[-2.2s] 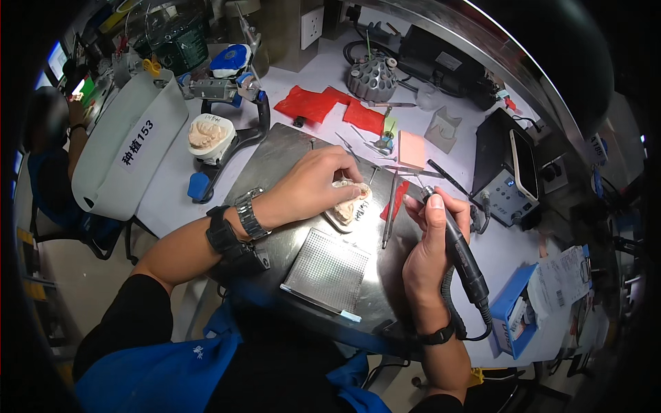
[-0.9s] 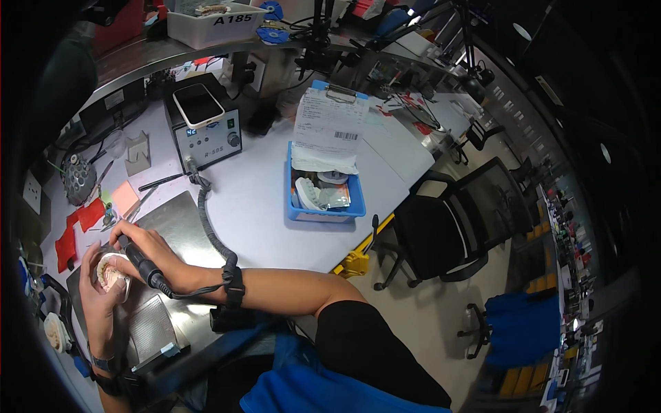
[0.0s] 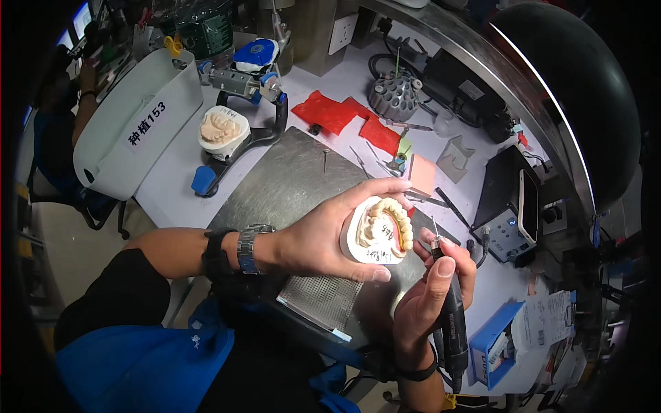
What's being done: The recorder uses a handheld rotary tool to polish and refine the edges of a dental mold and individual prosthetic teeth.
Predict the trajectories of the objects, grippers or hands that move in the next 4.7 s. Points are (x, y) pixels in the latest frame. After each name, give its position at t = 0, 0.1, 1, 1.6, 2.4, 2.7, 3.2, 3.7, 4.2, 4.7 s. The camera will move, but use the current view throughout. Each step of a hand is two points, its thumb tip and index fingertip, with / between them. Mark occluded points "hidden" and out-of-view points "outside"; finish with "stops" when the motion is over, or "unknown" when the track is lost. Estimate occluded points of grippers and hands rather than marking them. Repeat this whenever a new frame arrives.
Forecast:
black rotary handpiece: (450, 315) (442, 304) (434, 292) (434, 294) (448, 276) (444, 274) (445, 277) (424, 292) (422, 290) (442, 279)
small prosthetic tooth bridge: (380, 208) (377, 208) (386, 225) (385, 224) (385, 209) (385, 210) (385, 212) (386, 216) (385, 217) (383, 209)
thin metal bur: (435, 226) (423, 227) (418, 234) (417, 236) stops
left hand: (382, 280)/(404, 183) (382, 279)/(406, 187) (381, 274)/(406, 203) (380, 274)/(405, 206) (362, 258)/(393, 205) (363, 261)/(395, 206) (361, 262)/(392, 209) (369, 267)/(397, 206) (368, 268)/(397, 205) (354, 251)/(390, 212)
right hand: (445, 265)/(446, 240) (437, 263)/(442, 240) (428, 264)/(440, 248) (426, 269)/(438, 252) (449, 247)/(442, 237) (450, 260)/(433, 236) (446, 260)/(436, 242) (419, 265)/(435, 252) (416, 267)/(433, 251) (440, 256)/(433, 241)

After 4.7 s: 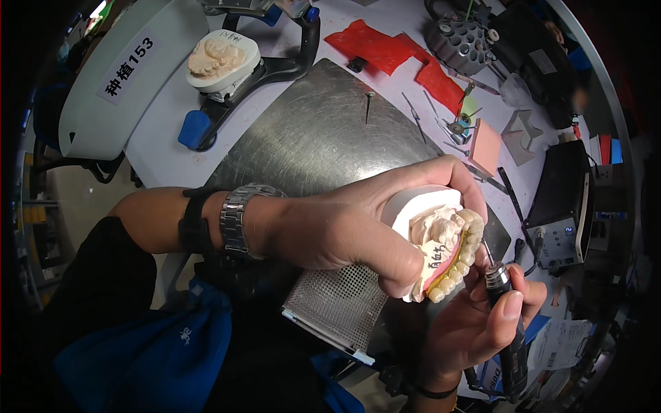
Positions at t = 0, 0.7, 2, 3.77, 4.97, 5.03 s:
black rotary handpiece: (510, 330) (510, 332) (480, 347) (494, 348) (480, 347) (480, 348)
plaster dental model with pink gum and teeth: (435, 243) (435, 247) (437, 257) (430, 266) stops
small prosthetic tooth bridge: (466, 217) (466, 224) (469, 231) (453, 235) stops
thin metal bur: (489, 254) (485, 257) (490, 260) (488, 266) (478, 265) (479, 266)
left hand: (413, 285)/(469, 217) (417, 291)/(475, 226) (420, 302)/(482, 228) (423, 289)/(477, 253) (427, 281)/(479, 259) (428, 284)/(477, 258)
right hand: (520, 303)/(511, 269) (516, 317)/(511, 277) (483, 321)/(510, 291) (504, 315)/(509, 290) (485, 324)/(505, 298) (484, 324)/(504, 299)

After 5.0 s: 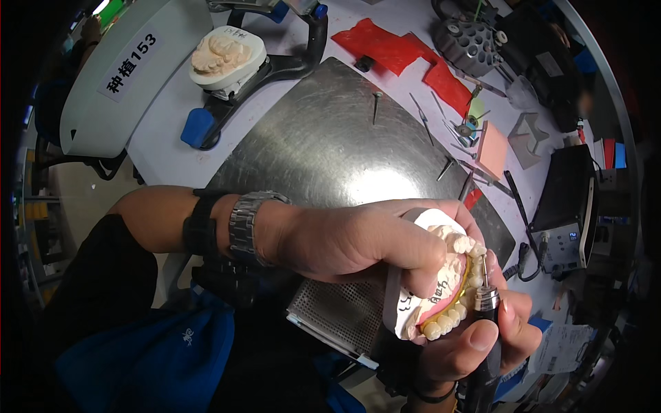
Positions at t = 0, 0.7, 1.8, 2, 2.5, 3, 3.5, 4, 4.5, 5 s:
black rotary handpiece: (484, 355) (501, 348) (513, 314) (519, 323) (497, 277) (491, 271) (473, 280) (475, 344) (486, 325) (461, 365)
plaster dental model with pink gum and teeth: (434, 276) (427, 271) (418, 199) (428, 194) (415, 204) (409, 198) (419, 242) (419, 242) hidden hidden
thin metal bur: (485, 273) (484, 271) (502, 219) (516, 229) (512, 203) (518, 204) hidden hidden hidden (490, 252)
left hand: (437, 293)/(485, 265) (440, 260)/(468, 257) (433, 212)/(444, 179) (434, 205)/(445, 171) (397, 163)/(399, 148) (392, 138)/(386, 135) (426, 139)/(425, 133) (463, 242)/(473, 227) (464, 254)/(468, 244) (463, 256)/(477, 237)
right hand: (490, 331)/(510, 306) (503, 320)/(507, 298) (529, 270)/(519, 246) (532, 268)/(523, 248) (511, 224)/(503, 213) (513, 233)/(510, 224) (496, 244)/(508, 236) (465, 309)/(495, 288) (518, 206)/(500, 187) (465, 306)/(506, 290)

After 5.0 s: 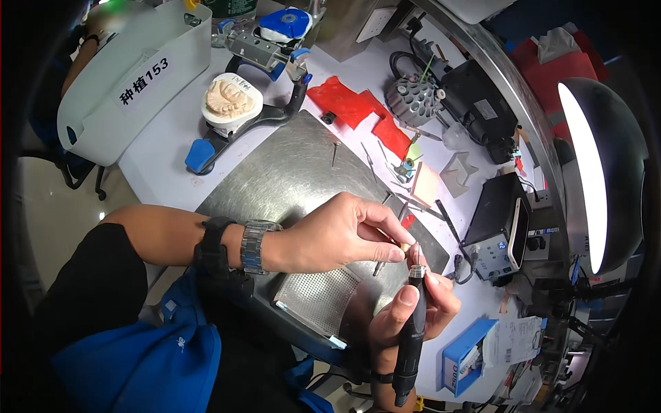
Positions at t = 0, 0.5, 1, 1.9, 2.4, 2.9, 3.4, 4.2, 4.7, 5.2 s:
black rotary handpiece: (411, 336) (409, 334) (407, 332) (416, 331) (425, 328) (426, 325) (417, 324) (416, 324) (416, 327) (425, 324)
thin metal bur: (418, 255) (411, 268) (409, 271) (415, 271) (422, 270) (417, 268) (427, 265) stops
right hand: (404, 291)/(435, 281) (395, 304)/(423, 294) (402, 309)/(425, 294) (415, 310)/(433, 295) (423, 309)/(437, 294) (424, 306)/(434, 287) (418, 312)/(443, 291) (416, 299)/(439, 290) (416, 302)/(437, 292) (424, 304)/(439, 288)

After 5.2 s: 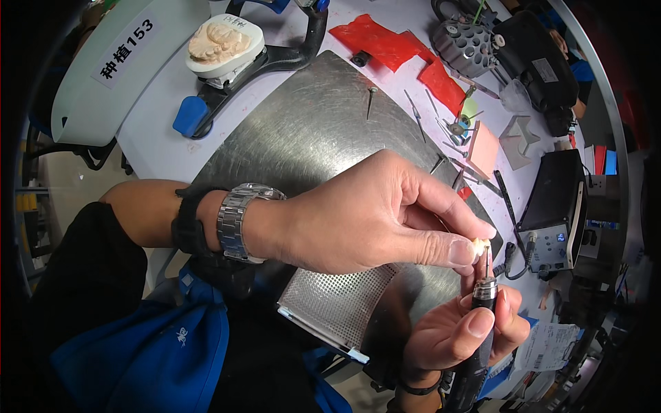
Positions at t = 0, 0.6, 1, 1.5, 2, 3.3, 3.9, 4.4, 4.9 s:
black rotary handpiece: (474, 349) (474, 349) (478, 346) (495, 328) (495, 324) (466, 186) (454, 212) (437, 218) (495, 229)
small prosthetic tooth bridge: (479, 247) (480, 246) (478, 238) (436, 198) (406, 173) hidden hidden hidden hidden
thin metal bur: (486, 263) (489, 265) (492, 261) (510, 233) (509, 230) (470, 77) (487, 117) (462, 112) hidden
left hand: (471, 255)/(487, 237) (471, 256)/(487, 237) (463, 241)/(482, 231) (437, 176)/(434, 155) (417, 191)/(423, 171) (476, 143)/(486, 158) (483, 163)/(476, 198) (455, 77)/(478, 106) (393, 81)/(408, 60)
right hand: (480, 322)/(500, 298) (485, 319)/(501, 300) (491, 323)/(505, 292) (515, 278)/(517, 259) (509, 268)/(514, 255) (440, 220)/(481, 212) (402, 244)/(405, 259) (395, 250)/(400, 270) (449, 237)/(445, 261)

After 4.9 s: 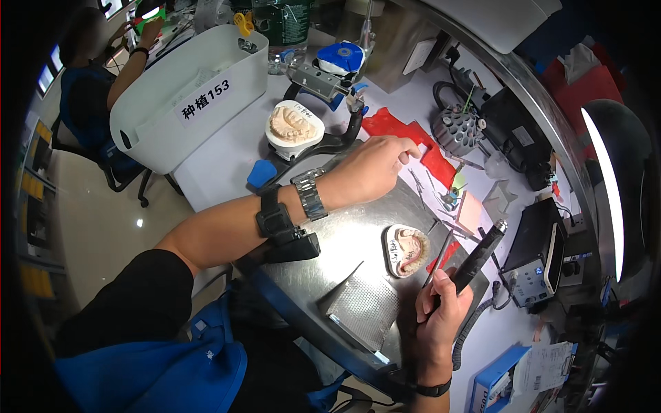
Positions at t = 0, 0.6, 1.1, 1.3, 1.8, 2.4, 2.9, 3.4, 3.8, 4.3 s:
black rotary handpiece: (474, 263) (494, 270) (497, 274) (498, 272) (500, 274) (505, 277) (507, 279) (498, 266) (454, 253) (431, 256)
polishing bur with pale tip: hidden hidden hidden hidden hidden hidden hidden (486, 209) (438, 187) (438, 181)
large red articulating paper sheet: (385, 125) (385, 125) (394, 131) (386, 128) (364, 103) (372, 111) stops
left hand: (404, 165)/(414, 149) (409, 192)/(415, 181) (384, 162)/(403, 142) (381, 167)/(394, 144) (396, 149)/(403, 120) (455, 246)/(464, 237) (458, 231)/(459, 227) (484, 212)/(487, 201) (435, 194)/(443, 176) (437, 183)/(439, 171)
right hand: (441, 272)/(440, 290) (471, 266)/(462, 281) (482, 262)/(472, 275) (484, 262)/(473, 273) (485, 261)/(475, 271) (491, 263)/(482, 275) (492, 265)/(481, 276) (481, 262)/(472, 272) (435, 266)/(454, 245) (416, 272)/(440, 243)

